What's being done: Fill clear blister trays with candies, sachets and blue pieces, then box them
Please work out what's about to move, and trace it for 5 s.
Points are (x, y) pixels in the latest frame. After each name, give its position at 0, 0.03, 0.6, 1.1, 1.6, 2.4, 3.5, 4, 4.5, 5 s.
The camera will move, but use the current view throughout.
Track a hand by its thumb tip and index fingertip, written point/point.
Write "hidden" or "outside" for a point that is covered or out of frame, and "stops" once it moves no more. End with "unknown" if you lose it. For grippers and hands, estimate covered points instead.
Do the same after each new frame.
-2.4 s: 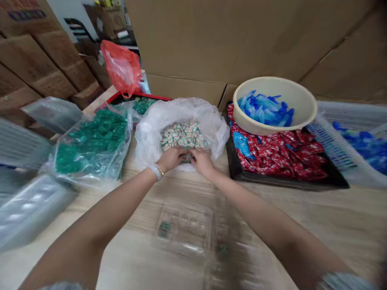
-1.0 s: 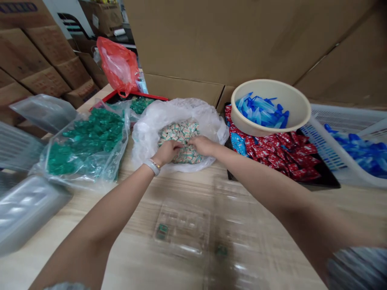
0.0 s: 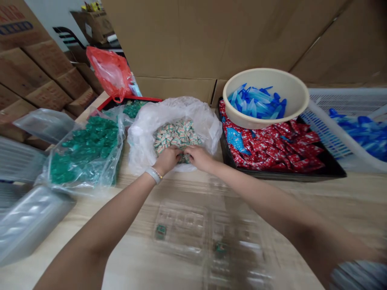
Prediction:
small bunch of green-white candies: hidden hidden hidden hidden hidden (172, 153) outside outside outside outside
small bunch of green-white candies: hidden hidden hidden hidden hidden (210, 148) (291, 252) (214, 190) stops
left hand: (179, 157)/(183, 156) (180, 157)/(183, 157) (183, 153)/(189, 152) (174, 151)/(178, 150) (177, 151)/(176, 143) (178, 154)/(176, 151) outside outside outside (212, 201)/(214, 200)
right hand: (190, 156)/(185, 156) (190, 157)/(184, 157) (199, 155)/(193, 153) (199, 156)/(192, 154) (198, 156)/(191, 154) (213, 156)/(213, 155) outside/(320, 288) (226, 205)/(217, 202) (219, 204)/(216, 202) (227, 205)/(222, 204)

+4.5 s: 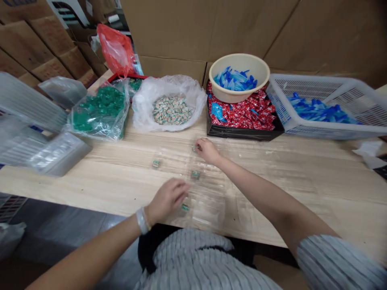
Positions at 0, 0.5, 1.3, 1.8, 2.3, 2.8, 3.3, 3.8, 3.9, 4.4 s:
left hand: (186, 190)/(191, 185) (193, 146)/(195, 147) (195, 145)/(198, 146) (195, 145)/(198, 147) (197, 147)/(199, 146) (188, 209)/(186, 211) (191, 213)/(190, 209) (178, 170)/(180, 172) (166, 134)/(169, 135) (153, 112)/(155, 114)
right hand: (197, 148)/(195, 148) (203, 149)/(199, 148) (202, 148)/(200, 149) (200, 149)/(198, 151) (203, 147)/(201, 148) (204, 153)/(202, 155) (202, 156)/(200, 158) (182, 121)/(182, 124) (177, 115)/(178, 120) (166, 109)/(163, 108)

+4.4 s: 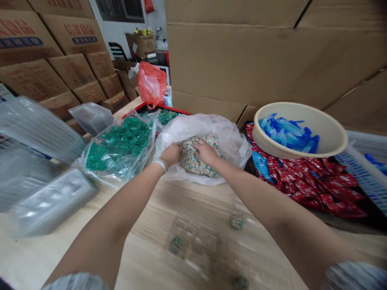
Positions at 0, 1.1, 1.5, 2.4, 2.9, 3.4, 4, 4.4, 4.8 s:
left hand: (181, 153)/(182, 154) (185, 155)/(185, 153) (191, 154)/(190, 153) (199, 157)/(198, 158) (186, 149)/(186, 149) (192, 150)/(192, 149) (191, 154)/(194, 152) (188, 151)/(190, 149) (189, 152)/(194, 151)
right hand: (196, 151)/(192, 148) (203, 159)/(201, 160) (204, 159)/(202, 157) (197, 157)/(200, 160) (208, 155)/(205, 155) (205, 157)/(204, 158) (203, 160)/(199, 158) (201, 152)/(197, 152) (198, 151)/(193, 151)

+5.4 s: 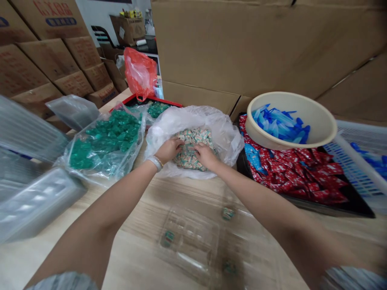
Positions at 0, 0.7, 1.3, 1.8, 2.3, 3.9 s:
left hand: (180, 148)/(185, 146) (179, 150)/(186, 140) (183, 149)/(187, 148) (181, 159)/(185, 157) (180, 161)/(185, 158) (179, 157)/(179, 155)
right hand: (197, 152)/(192, 151) (194, 150)/(188, 147) (193, 150)/(188, 148) (193, 149)/(189, 148) (197, 159)/(193, 157) (201, 162)/(199, 160)

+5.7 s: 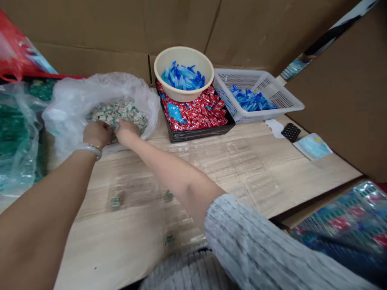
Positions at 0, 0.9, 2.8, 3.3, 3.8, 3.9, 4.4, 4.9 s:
small bunch of green-white candies: hidden (245, 158) (218, 179) (208, 185) stops
left hand: (111, 131)/(106, 127) (207, 157)/(208, 152) (223, 185)/(219, 184) (165, 144)/(163, 148) (105, 114)/(107, 112) (112, 114)/(114, 113) (121, 119)/(125, 119) (115, 118)/(118, 118)
right hand: (112, 132)/(114, 130) (241, 162)/(241, 160) (222, 182)/(219, 185) (189, 145)/(189, 150) (128, 115)/(124, 117) (130, 116)/(127, 118) (132, 118)/(130, 118) (126, 116)/(127, 117)

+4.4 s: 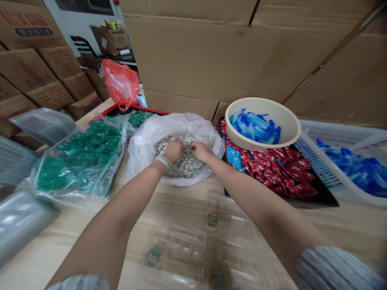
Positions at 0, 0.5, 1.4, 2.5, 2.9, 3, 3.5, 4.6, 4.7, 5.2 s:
white plastic bag of candies: (175, 148) (175, 148) (175, 148) (175, 148) (177, 150) (175, 152) (172, 161) (175, 159) stops
left hand: (183, 151)/(186, 151) (179, 149)/(181, 149) (177, 152)/(177, 154) (172, 159)/(175, 158) (165, 176)/(168, 172) (166, 178)/(168, 175) (168, 175)/(171, 173) (176, 173)/(181, 170) (176, 173)/(180, 170) (173, 173)/(175, 171)
right hand: (191, 151)/(189, 150) (188, 149)/(189, 150) (183, 156)/(181, 156) (184, 157)/(182, 160) (184, 189)/(182, 189) (185, 192)/(183, 195) (190, 181)/(186, 182) (181, 171)/(178, 172) (181, 171)/(178, 172) (184, 163)/(183, 163)

